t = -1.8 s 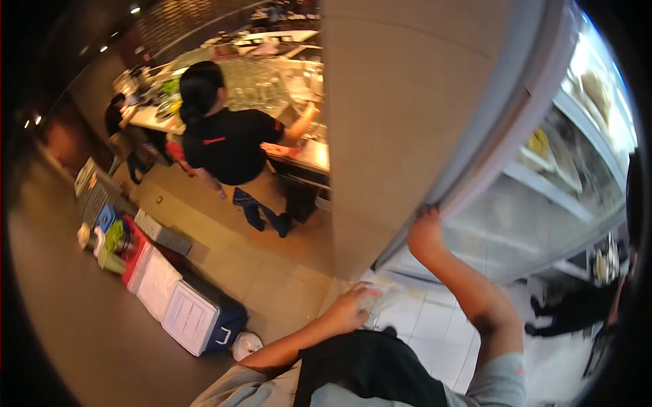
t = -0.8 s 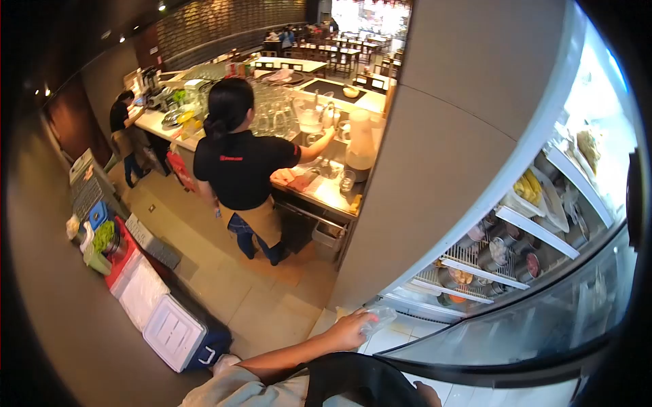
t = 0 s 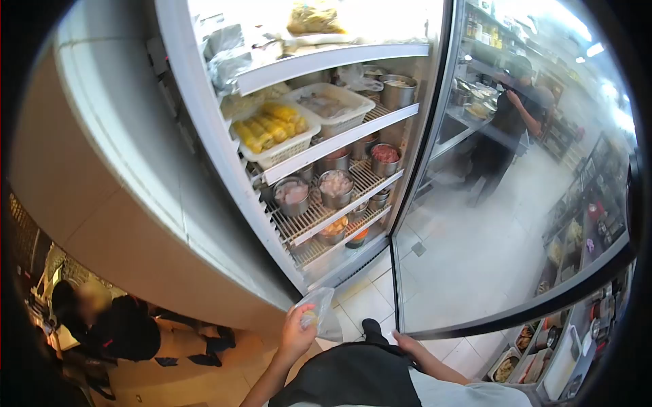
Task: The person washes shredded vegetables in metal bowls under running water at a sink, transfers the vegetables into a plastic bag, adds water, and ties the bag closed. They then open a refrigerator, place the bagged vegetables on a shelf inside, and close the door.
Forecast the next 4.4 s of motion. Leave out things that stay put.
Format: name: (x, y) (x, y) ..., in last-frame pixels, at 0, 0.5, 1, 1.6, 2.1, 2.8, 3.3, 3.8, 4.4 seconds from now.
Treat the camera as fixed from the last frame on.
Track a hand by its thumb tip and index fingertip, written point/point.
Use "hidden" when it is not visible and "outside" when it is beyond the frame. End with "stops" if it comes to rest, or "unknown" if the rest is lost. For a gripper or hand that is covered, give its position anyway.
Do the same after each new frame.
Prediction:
clear plastic bag: (317, 311) (310, 303) (307, 302) (307, 292) (316, 290) (308, 294) (315, 296) (307, 265) (174, 262)
bag of yellow shredded vegetables: (357, 81) (357, 81) (352, 84) (400, 115) (312, 250) hidden hidden hidden (278, 326)
left hand: (311, 325)/(311, 307) (308, 320)/(304, 304) (306, 317)/(302, 299) (303, 308)/(300, 289) (316, 296)/(300, 270) (310, 308)/(298, 271) (312, 306)/(293, 274) (303, 283)/(285, 237) (187, 323)/(223, 264)
right hand: (391, 332)/(397, 337) (362, 86)/(362, 67) (351, 86)/(355, 75) (415, 110)/(416, 103) (326, 250)/(332, 244) (322, 300)/(315, 292) (340, 299)/(332, 290) (300, 283)/(289, 252) (227, 286)/(220, 257)

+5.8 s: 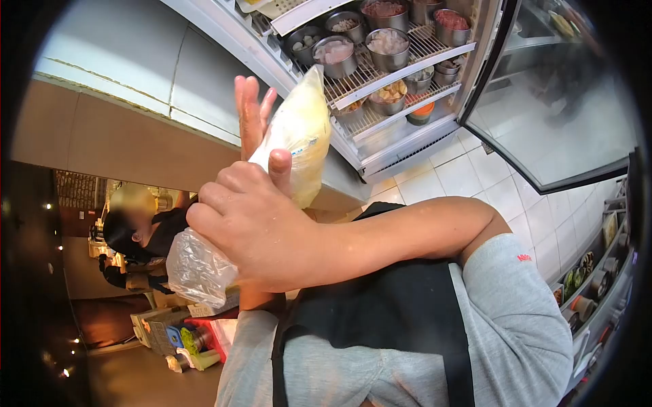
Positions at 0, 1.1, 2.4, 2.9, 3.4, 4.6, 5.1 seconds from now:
bag of yellow shredded vegetables: (297, 142) (266, 178) (283, 213) (268, 232) (253, 251) (300, 275) (450, 132)
left hand: (283, 155)/(249, 83) (305, 102)/(333, 87) (327, 180)/(347, 168) (325, 207)/(351, 177) (267, 231)/(286, 203) (293, 271)/(311, 253) (410, 30)/(385, 54)
right hand: (228, 254)/(209, 226) (296, 148)/(257, 103) (348, 201)/(296, 176) (310, 282)/(235, 261) (277, 239)/(257, 190) (391, 198)/(400, 174) (404, 77)/(382, 62)

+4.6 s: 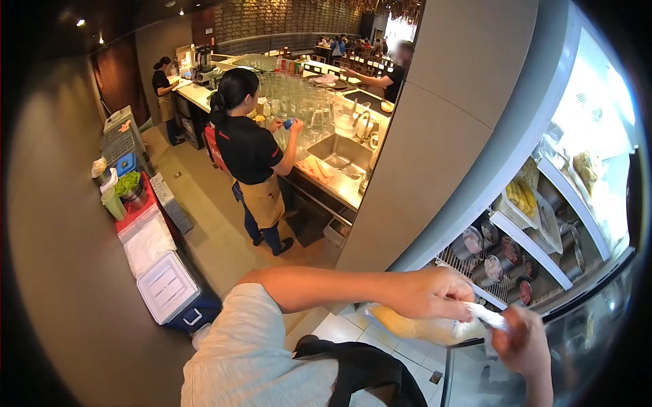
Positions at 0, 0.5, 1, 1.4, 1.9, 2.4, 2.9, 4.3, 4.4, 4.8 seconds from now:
bag of yellow shredded vegetables: (418, 323) (505, 328) (465, 311) (456, 329) (455, 338) (447, 345) (458, 358) (486, 356) (494, 354) (503, 366)
left hand: (465, 319)/(458, 320) (538, 293)/(526, 290) (494, 290)/(490, 289) (477, 323)/(485, 316) (484, 331)/(493, 325) (473, 355)/(478, 346) (477, 354)/(484, 349) (504, 329)/(510, 318) (508, 329)/(517, 319) (522, 344)/(525, 335)
right hand: (496, 328)/(506, 323) (514, 300)/(512, 287) (483, 304)/(482, 307) (489, 321)/(483, 331) (494, 334)/(506, 320) (482, 350)/(499, 331) (486, 356)/(499, 350) (524, 318)/(520, 319) (533, 316)/(528, 317) (543, 330)/(541, 329)

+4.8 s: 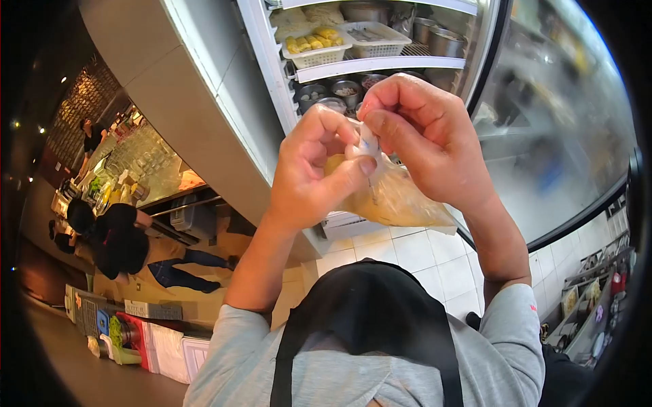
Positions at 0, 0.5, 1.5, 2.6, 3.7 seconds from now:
bag of yellow shredded vegetables: (392, 196) (466, 223) (443, 42) (410, 44) (410, 44)
left hand: (367, 159)/(354, 147) (457, 197)/(461, 192) (442, 155)/(448, 140) (392, 179)/(393, 185) unknown
right hand: (373, 119)/(371, 121) (474, 169)/(472, 168) (451, 45)/(451, 33) (445, 172)/(453, 161) unknown

